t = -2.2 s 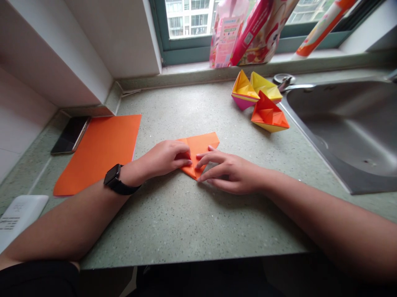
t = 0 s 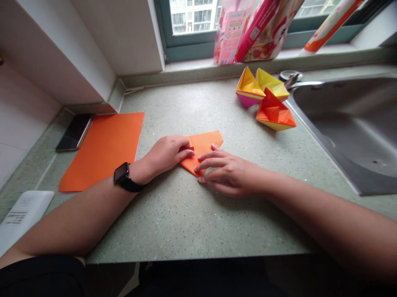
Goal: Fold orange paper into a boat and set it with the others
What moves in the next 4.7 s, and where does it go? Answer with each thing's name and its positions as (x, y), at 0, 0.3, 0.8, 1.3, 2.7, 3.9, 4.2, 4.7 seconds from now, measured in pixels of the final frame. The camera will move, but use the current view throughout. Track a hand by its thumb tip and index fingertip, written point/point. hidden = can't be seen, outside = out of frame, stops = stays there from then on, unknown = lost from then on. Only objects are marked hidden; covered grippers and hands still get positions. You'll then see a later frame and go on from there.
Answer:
left hand: (191, 152)/(187, 156) (191, 152)/(186, 155) (192, 173)/(195, 169) (189, 197)/(199, 175) (188, 199)/(198, 177) stops
right hand: (210, 184)/(201, 188) (209, 185)/(200, 188) (206, 185)/(199, 187) (211, 177)/(198, 173) (206, 170)/(193, 165) (202, 174)/(191, 162) (202, 174)/(192, 163) (198, 170)/(190, 157)

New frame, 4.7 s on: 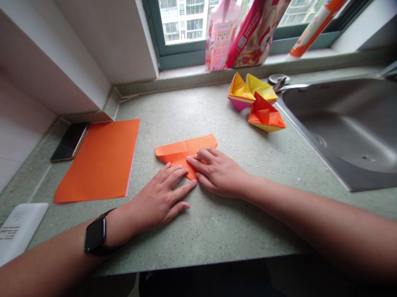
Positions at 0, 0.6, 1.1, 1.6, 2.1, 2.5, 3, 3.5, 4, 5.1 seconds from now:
left hand: (188, 206)/(197, 183) (174, 163)/(178, 159) (173, 158)/(176, 159) (172, 158)/(175, 159) (172, 158)/(175, 158) (184, 195)/(193, 178) (182, 203)/(195, 178) (183, 199)/(194, 179) (156, 169)/(162, 162) (186, 204)/(197, 182)

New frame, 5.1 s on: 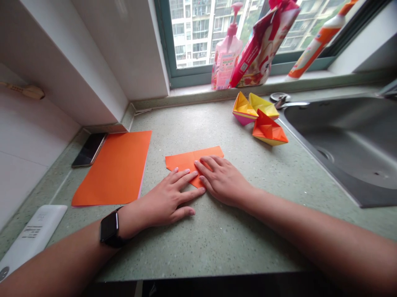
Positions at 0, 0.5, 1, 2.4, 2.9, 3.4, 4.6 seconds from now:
left hand: (194, 213)/(205, 191) (194, 209)/(204, 191) (193, 208)/(205, 194) (186, 192)/(191, 187) (166, 170)/(166, 169) (196, 208)/(205, 189) (180, 184)/(185, 183)
right hand: (201, 176)/(195, 164) (205, 178)/(196, 170) (204, 180)/(195, 171) (201, 186)/(196, 170) (200, 186)/(195, 170) (203, 178)/(195, 171) (204, 179)/(194, 175)

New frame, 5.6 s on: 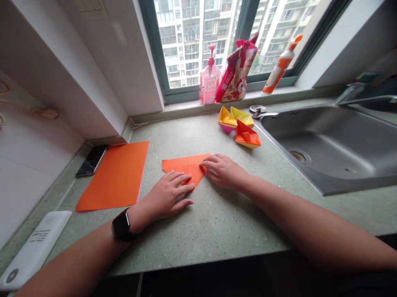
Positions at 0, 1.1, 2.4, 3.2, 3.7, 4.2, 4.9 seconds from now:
folded orange paper: (189, 170) (195, 177) (186, 179) stops
left hand: (191, 202)/(193, 189) (184, 190)/(190, 185) (185, 204)/(178, 195) (186, 194)/(184, 193) (187, 194)/(184, 192) (182, 192)/(191, 184) (189, 199)/(195, 181)
right hand: (205, 171)/(200, 169) (206, 179)/(192, 176) (202, 191)/(193, 181) (200, 191)/(193, 185) (202, 187)/(193, 182) (217, 184)/(207, 181) (214, 185)/(212, 186)

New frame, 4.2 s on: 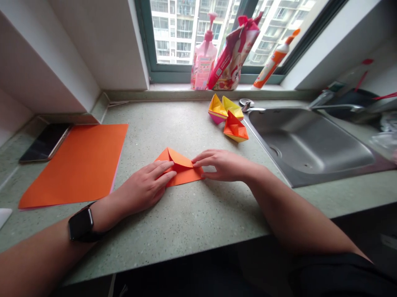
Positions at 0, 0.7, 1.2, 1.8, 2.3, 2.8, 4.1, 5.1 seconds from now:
left hand: (165, 183)/(175, 176) (172, 191)/(180, 172) (166, 182)/(176, 175) (167, 187)/(175, 182) (158, 184)/(161, 187) (159, 179)/(152, 184) (178, 206)/(182, 179) (179, 205)/(182, 178)
right hand: (202, 176)/(193, 173) (199, 177)/(196, 178) (198, 172)/(196, 173) (188, 180)/(180, 182) (189, 178)/(187, 183) (189, 176)/(190, 181) (185, 169)/(189, 174) (187, 178)/(186, 182)

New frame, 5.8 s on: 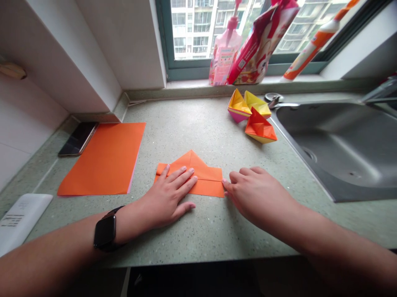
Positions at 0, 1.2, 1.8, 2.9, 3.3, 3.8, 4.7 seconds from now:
left hand: (194, 206)/(197, 180) (175, 184)/(180, 182) (151, 178)/(154, 181) (182, 192)/(191, 182) (182, 190)/(189, 182) (189, 203)/(196, 188) (186, 202)/(194, 184)
right hand: (228, 189)/(232, 194) (213, 190)/(208, 187) (215, 190)/(207, 185) (199, 188)/(194, 184) (209, 176)/(207, 179) (214, 166)/(216, 168) (215, 169)/(216, 169)

